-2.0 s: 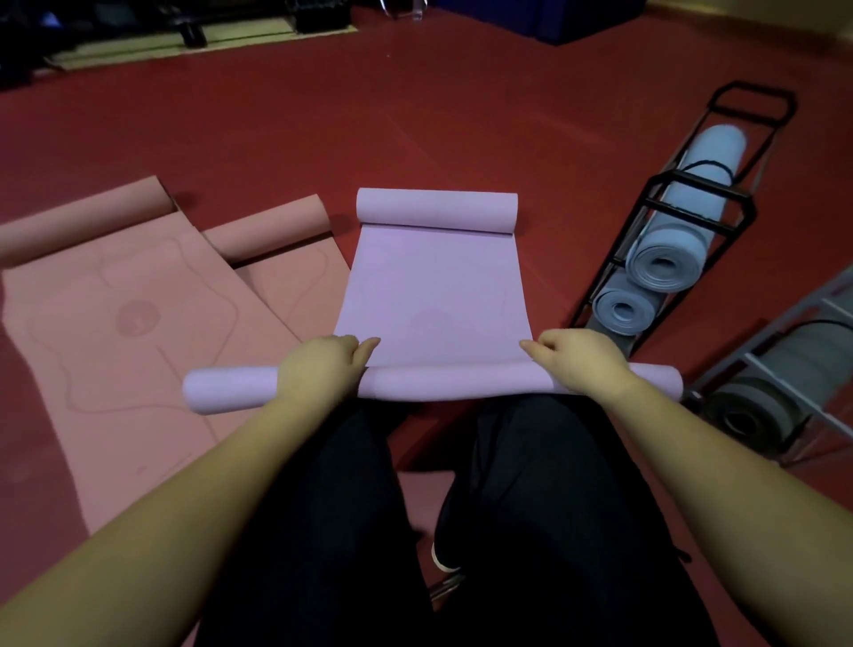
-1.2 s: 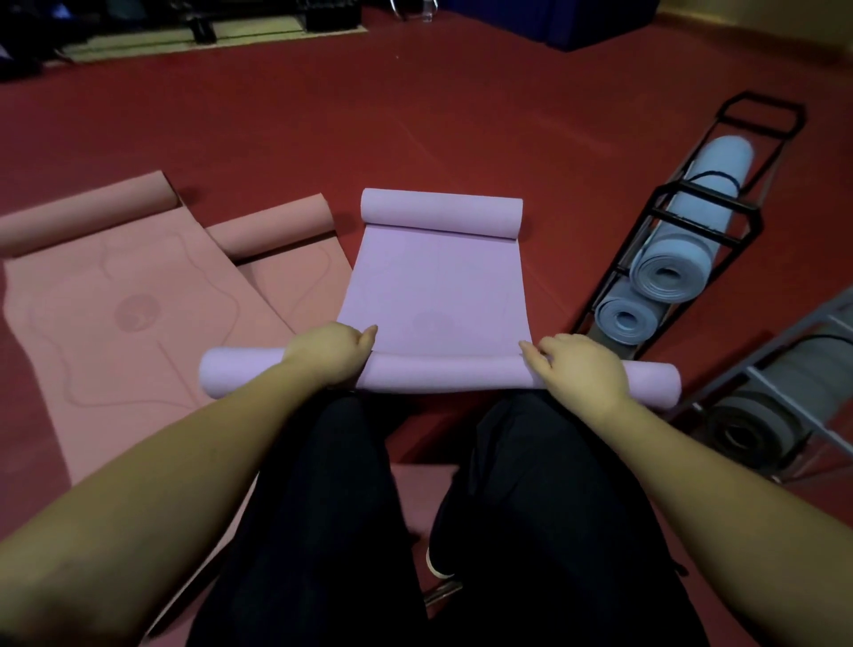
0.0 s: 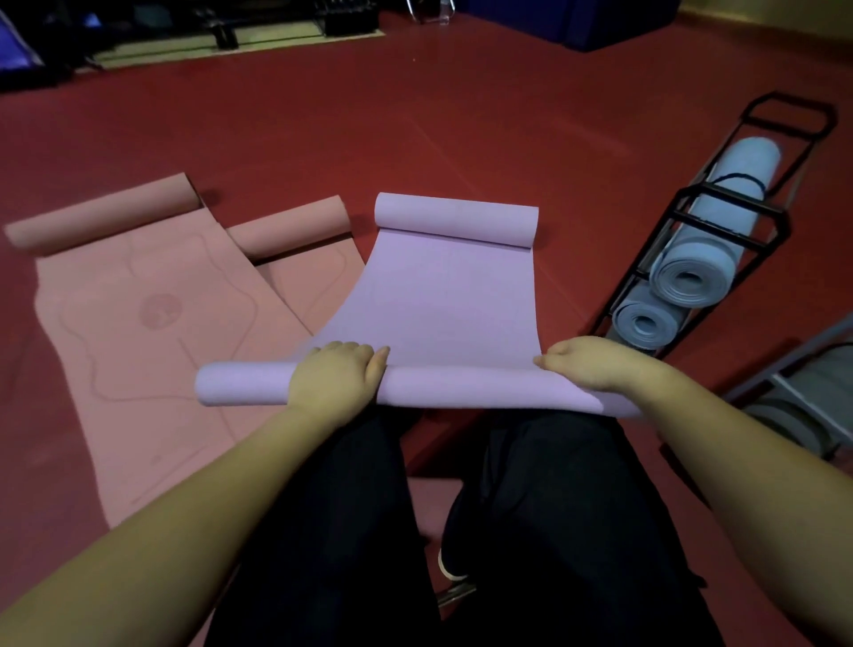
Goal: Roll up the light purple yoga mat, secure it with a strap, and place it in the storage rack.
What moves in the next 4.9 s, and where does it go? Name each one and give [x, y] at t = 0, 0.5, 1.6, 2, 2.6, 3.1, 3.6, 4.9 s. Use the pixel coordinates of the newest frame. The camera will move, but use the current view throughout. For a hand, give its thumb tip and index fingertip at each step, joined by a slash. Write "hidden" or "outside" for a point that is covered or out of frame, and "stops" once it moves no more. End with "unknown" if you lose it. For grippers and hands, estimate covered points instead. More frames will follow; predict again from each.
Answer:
left hand: [382, 352]/[360, 376] [391, 331]/[368, 354] [389, 335]/[366, 356] [396, 316]/[367, 337] [386, 350]/[360, 373] [392, 329]/[374, 357] [389, 336]/[372, 343] [401, 333]/[377, 353]
right hand: [536, 357]/[548, 380] [560, 352]/[581, 369] [544, 326]/[566, 362] [561, 328]/[576, 356] [541, 362]/[565, 367] [556, 366]/[575, 378] [555, 346]/[576, 371] [549, 350]/[569, 361]

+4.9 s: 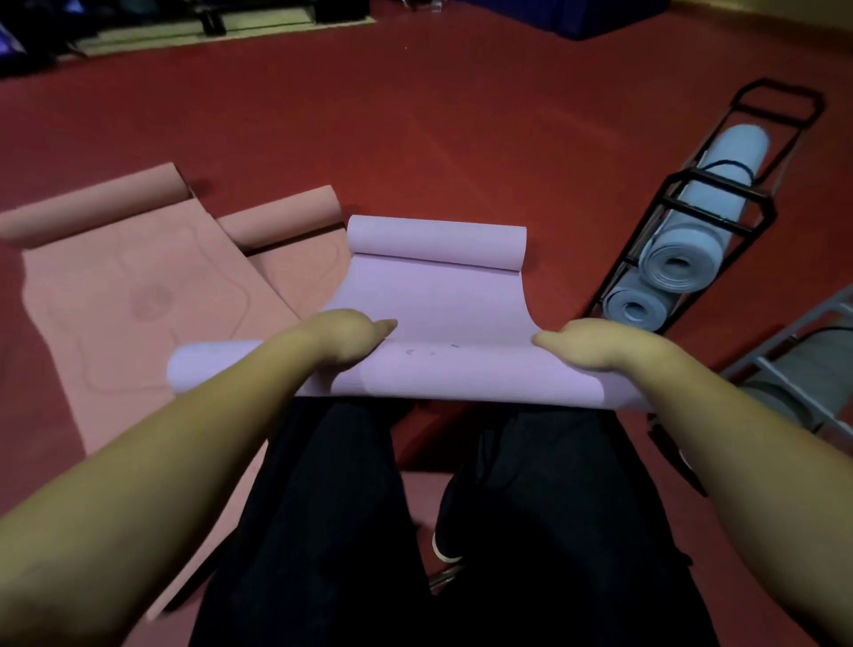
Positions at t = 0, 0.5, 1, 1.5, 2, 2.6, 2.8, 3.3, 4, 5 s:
left hand: [392, 316]/[368, 338] [385, 337]/[357, 357] [398, 310]/[374, 332] [385, 322]/[359, 345] [396, 313]/[366, 342] [405, 318]/[389, 339] [395, 297]/[374, 322] [388, 305]/[365, 329] [400, 310]/[377, 321] [384, 313]/[366, 331]
right hand: [537, 332]/[558, 344] [528, 329]/[542, 347] [533, 334]/[561, 358] [523, 307]/[542, 327] [532, 324]/[543, 339] [525, 340]/[554, 356] [524, 329]/[552, 350] [515, 302]/[537, 321] [530, 298]/[546, 327] [506, 299]/[530, 315]

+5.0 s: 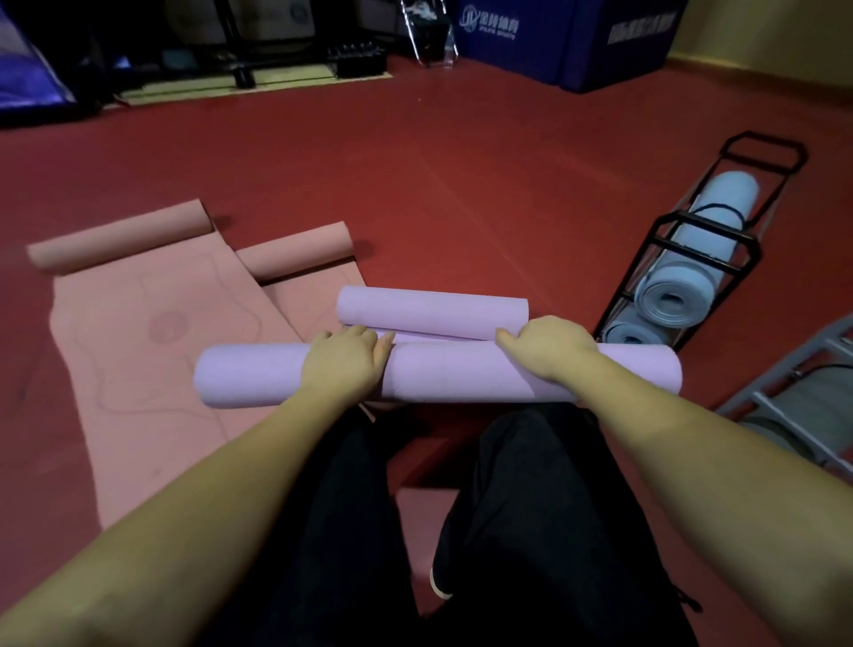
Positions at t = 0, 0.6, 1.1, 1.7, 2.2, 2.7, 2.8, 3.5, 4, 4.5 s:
light purple yoga mat: [437, 363] [435, 380] [431, 372] [437, 368] [435, 388] [434, 378] [433, 376] [437, 368] [440, 388] [432, 374]
left hand: [385, 338]/[369, 356] [394, 334]/[371, 354] [403, 344]/[387, 360] [393, 336]/[371, 355] [398, 330]/[373, 358] [404, 337]/[386, 347] [404, 339]/[389, 355] [393, 343]/[370, 363] [400, 329]/[372, 356] [404, 345]/[394, 366]
right hand: [500, 327]/[524, 343] [513, 341]/[528, 361] [504, 357]/[533, 372] [497, 326]/[521, 349] [500, 345]/[517, 353] [514, 327]/[535, 354] [507, 345]/[529, 362] [496, 325]/[517, 341] [499, 338]/[509, 355] [496, 348]/[524, 367]

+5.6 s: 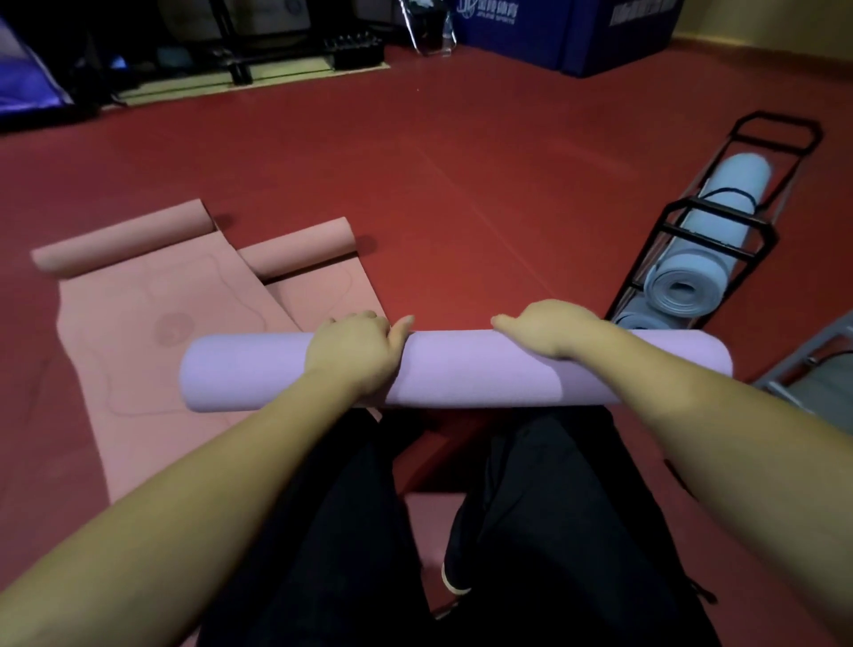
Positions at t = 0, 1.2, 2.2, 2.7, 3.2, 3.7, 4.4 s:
left hand: [404, 319]/[383, 342] [402, 289]/[385, 319] [421, 390]/[409, 340] [420, 312]/[400, 338] [422, 296]/[399, 328] [405, 399]/[395, 325] [432, 328]/[408, 340]
right hand: [496, 314]/[521, 329] [490, 329]/[521, 337] [491, 335]/[498, 357] [499, 300]/[521, 327] [489, 326]/[522, 333] [480, 305]/[508, 321] [497, 295]/[513, 317]

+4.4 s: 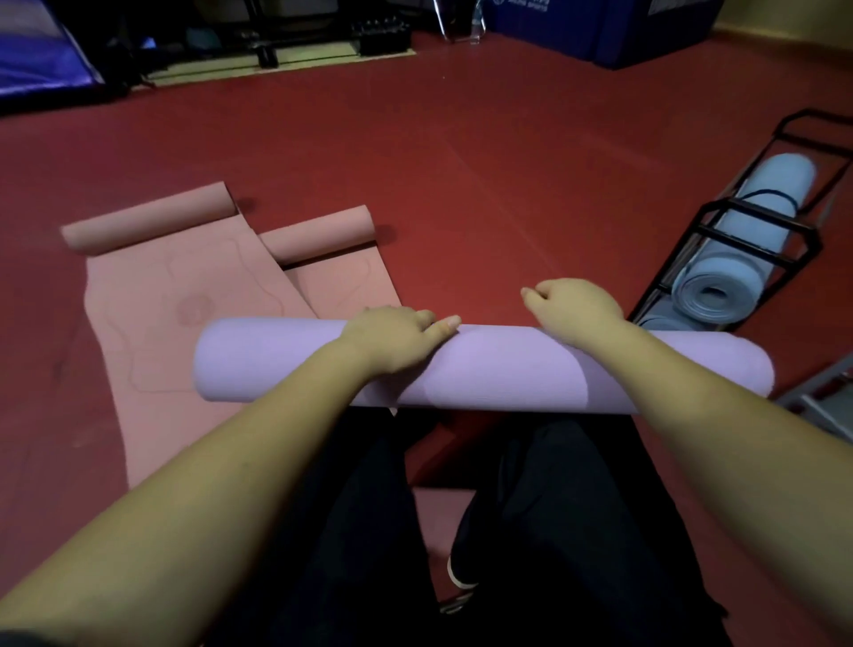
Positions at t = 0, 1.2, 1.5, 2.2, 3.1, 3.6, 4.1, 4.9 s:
light purple yoga mat: [481, 367] [475, 354] [475, 354] [467, 359] [470, 351] [470, 370] [464, 358] [465, 351]
left hand: [455, 323]/[428, 333] [409, 396]/[407, 319] [423, 392]/[420, 303] [447, 299]/[431, 318] [412, 397]/[416, 314] [421, 414]/[423, 321] [427, 385]/[435, 327] [408, 399]/[411, 321]
right hand: [522, 292]/[537, 316] [498, 301]/[525, 317] [504, 296]/[518, 317] [507, 316]/[531, 327] [501, 295]/[525, 309] [495, 312]/[509, 326] [503, 312]/[528, 327] [493, 295]/[514, 308]

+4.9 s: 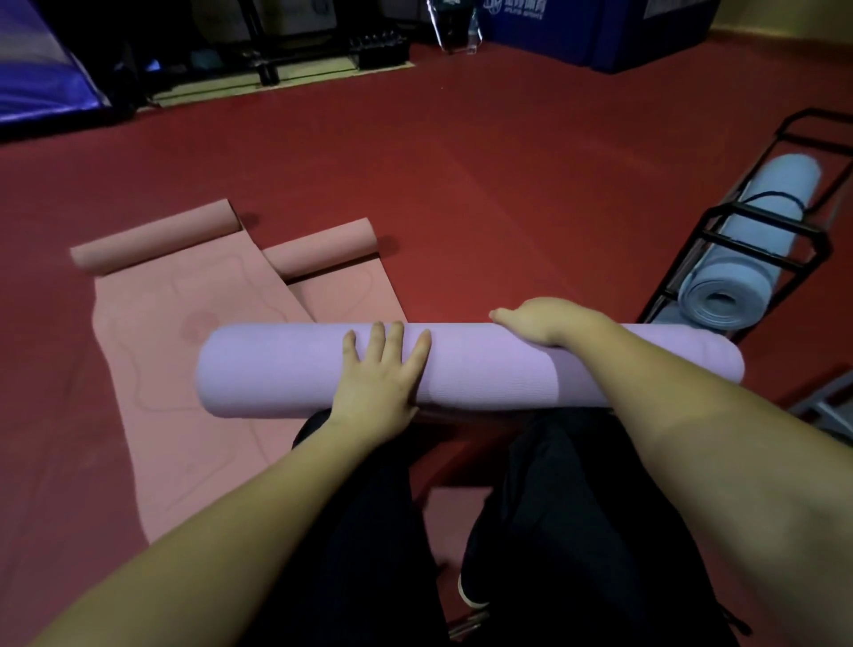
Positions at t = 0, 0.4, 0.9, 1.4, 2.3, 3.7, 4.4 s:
left hand: [411, 418]/[413, 338] [419, 417]/[415, 328] [424, 427]/[426, 334] [438, 381]/[436, 329] [418, 430]/[404, 337] [417, 418]/[411, 339] [420, 420]/[423, 325]
right hand: [495, 310]/[517, 321] [504, 307]/[515, 328] [509, 300]/[533, 326] [500, 318]/[527, 334] [488, 314]/[501, 325] [475, 304]/[504, 317] [484, 303]/[505, 325]

